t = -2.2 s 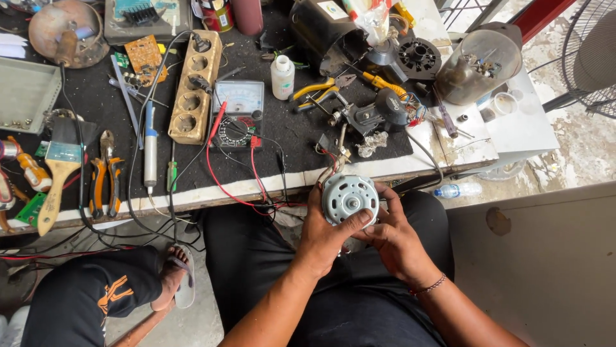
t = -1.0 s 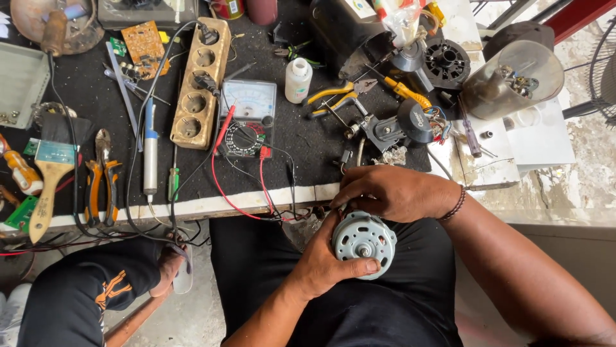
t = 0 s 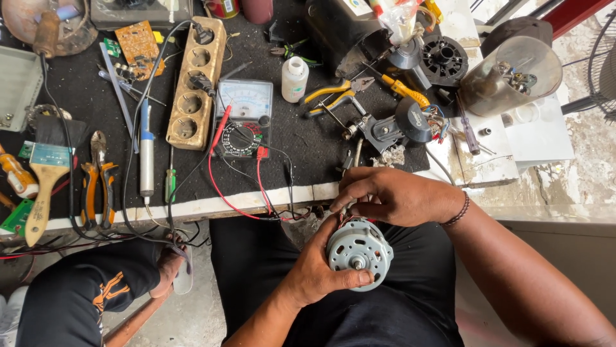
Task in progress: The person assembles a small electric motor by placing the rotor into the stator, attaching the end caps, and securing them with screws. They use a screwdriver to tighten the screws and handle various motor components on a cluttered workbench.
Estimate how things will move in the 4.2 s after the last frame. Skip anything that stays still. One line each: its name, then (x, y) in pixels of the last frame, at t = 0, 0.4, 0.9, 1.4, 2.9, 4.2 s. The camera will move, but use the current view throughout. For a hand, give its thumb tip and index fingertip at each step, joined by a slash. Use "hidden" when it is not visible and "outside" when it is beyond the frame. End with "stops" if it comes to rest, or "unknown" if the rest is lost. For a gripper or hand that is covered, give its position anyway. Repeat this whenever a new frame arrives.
small electric motor body: (360, 251) (364, 245) (389, 232) (393, 230) (387, 234) (380, 232)
silver perforated motor end cap: (358, 257) (365, 250) (402, 236) (405, 232) (391, 238) (439, 185)
left hand: (368, 275)/(362, 221) (381, 264)/(357, 205) (356, 238)/(367, 203) (361, 222)/(364, 200) (355, 226)/(359, 201) (346, 215)/(356, 191)
right hand: (349, 213)/(331, 213) (385, 271)/(381, 192) (392, 270)/(405, 196) (378, 272)/(419, 195) (371, 277)/(402, 201) (415, 204)/(456, 165)

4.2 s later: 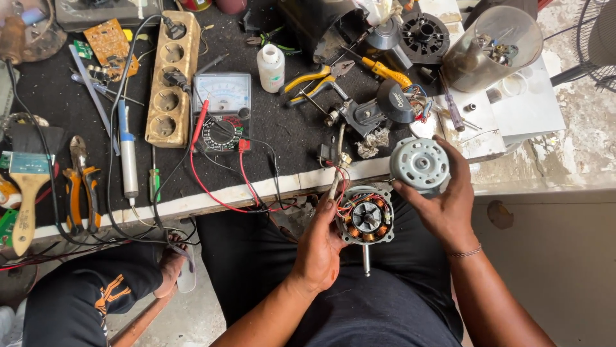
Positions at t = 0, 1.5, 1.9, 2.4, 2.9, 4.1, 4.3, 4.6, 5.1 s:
silver perforated motor end cap: (421, 164) (393, 162) stops
left hand: (330, 201)/(340, 177) (337, 204)/(348, 180) (338, 203)/(359, 193) (332, 202)/(363, 194) (329, 199)/(364, 186) (334, 207)/(348, 185) (335, 209)/(350, 184) (342, 209)/(349, 186) (334, 206)/(343, 184)
right hand: (399, 185)/(438, 142) (407, 230)/(429, 164) (367, 254)/(382, 185) (362, 255)/(365, 191) (362, 257)/(369, 191) (349, 239)/(388, 188) (349, 234)/(393, 189) (345, 230)/(388, 177) (354, 261)/(377, 172)

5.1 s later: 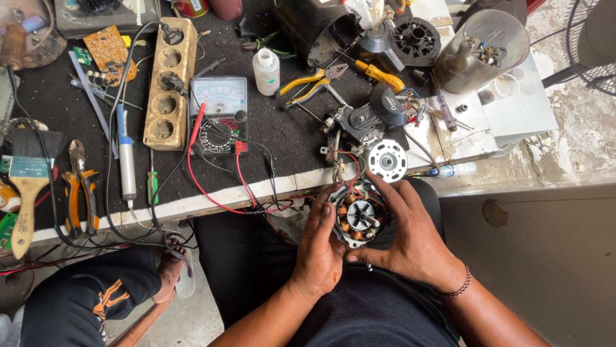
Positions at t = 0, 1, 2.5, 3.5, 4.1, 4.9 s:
silver perforated motor end cap: (386, 161) (386, 161) (386, 161) (425, 182) (382, 222) (372, 226)
left hand: (328, 205)/(337, 184) (326, 211)/(340, 185) (330, 208)/(332, 182) (340, 213)/(343, 190) (340, 211)/(341, 189) (336, 211)/(339, 189)
right hand: (348, 259)/(370, 172) (346, 256)/(366, 180) (353, 264)/(374, 172) (422, 207)/(441, 170) (365, 252)/(400, 205) (361, 259)/(388, 206)

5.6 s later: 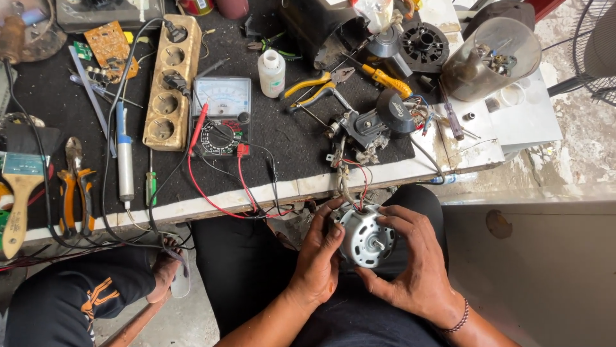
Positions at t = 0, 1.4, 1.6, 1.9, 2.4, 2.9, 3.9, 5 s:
silver perforated motor end cap: (368, 238) (360, 240) (359, 239) (357, 234) (359, 234) (356, 232) (362, 232) (354, 224)
left hand: (340, 228)/(341, 202) (354, 245)/(340, 202) (352, 240)/(338, 201) (350, 234)/(336, 199) (349, 231)/(335, 199) (346, 229)/(336, 202) (361, 234)/(339, 197) (349, 216)/(339, 193)
right hand: (359, 269)/(382, 222) (366, 233)/(352, 194) (365, 228)/(353, 192) (361, 227)/(353, 195) (369, 224)/(353, 205) (371, 225)/(355, 200) (360, 192)/(346, 194) (371, 201)/(354, 191)

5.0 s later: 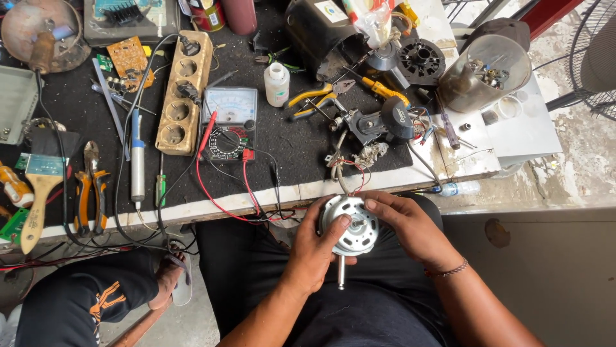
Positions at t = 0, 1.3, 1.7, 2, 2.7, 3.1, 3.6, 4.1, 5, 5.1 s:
small electric motor body: (346, 225) (342, 184) (331, 183) (320, 193) (318, 199) (316, 195) (319, 187) (316, 198) (320, 201) (321, 200)
silver perforated motor end cap: (351, 227) (346, 177) (324, 173) (308, 185) (306, 191) (304, 188) (307, 185) (302, 194) stops
left hand: (346, 218)/(337, 197) (344, 161)/(333, 150) (306, 160)/(330, 171) (290, 167)/(322, 174) (287, 182)/(314, 191) (288, 178)/(314, 191) (284, 187)/(283, 178) (312, 183)/(299, 170) (316, 188)/(300, 173) (317, 187)/(301, 173)
right hand: (368, 204)/(352, 195) (378, 187)/(368, 160) (361, 214)/(361, 177) (350, 214)/(352, 176) (330, 234)/(339, 176) (311, 230)/(324, 180) (312, 228)/(327, 162) (313, 229)/(331, 173) (318, 235)/(338, 172) (319, 235)/(339, 175)

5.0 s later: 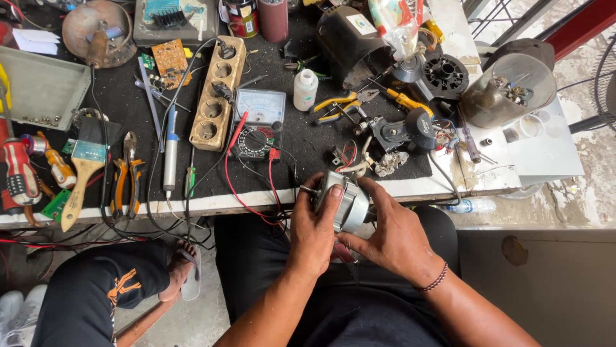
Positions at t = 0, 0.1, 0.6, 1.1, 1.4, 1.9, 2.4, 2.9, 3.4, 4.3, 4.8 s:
small electric motor body: (344, 202) (345, 202) (347, 201) (346, 201) (345, 200) (343, 198) (353, 191) (350, 189) stops
silver perforated motor end cap: (329, 197) (330, 196) (332, 195) (331, 194) (330, 192) (329, 192) (337, 186) (334, 184) stops
left hand: (342, 189)/(326, 176) (343, 189)/(326, 176) (345, 187)/(330, 172) (342, 186)/(327, 172) (342, 185)/(327, 171) (345, 182)/(328, 168) (348, 189)/(332, 164) (353, 187)/(335, 159) (352, 185)/(336, 158) (349, 181)/(330, 157) (330, 179)/(326, 147)
right hand: (340, 236)/(362, 176) (341, 236)/(363, 180) (343, 235)/(362, 177) (341, 235)/(362, 176) (339, 233)/(359, 173) (335, 231)/(359, 172) (346, 226)/(363, 163) (350, 224)/(362, 170) (349, 221)/(355, 167) (348, 219)/(354, 168) (351, 218)/(357, 161)

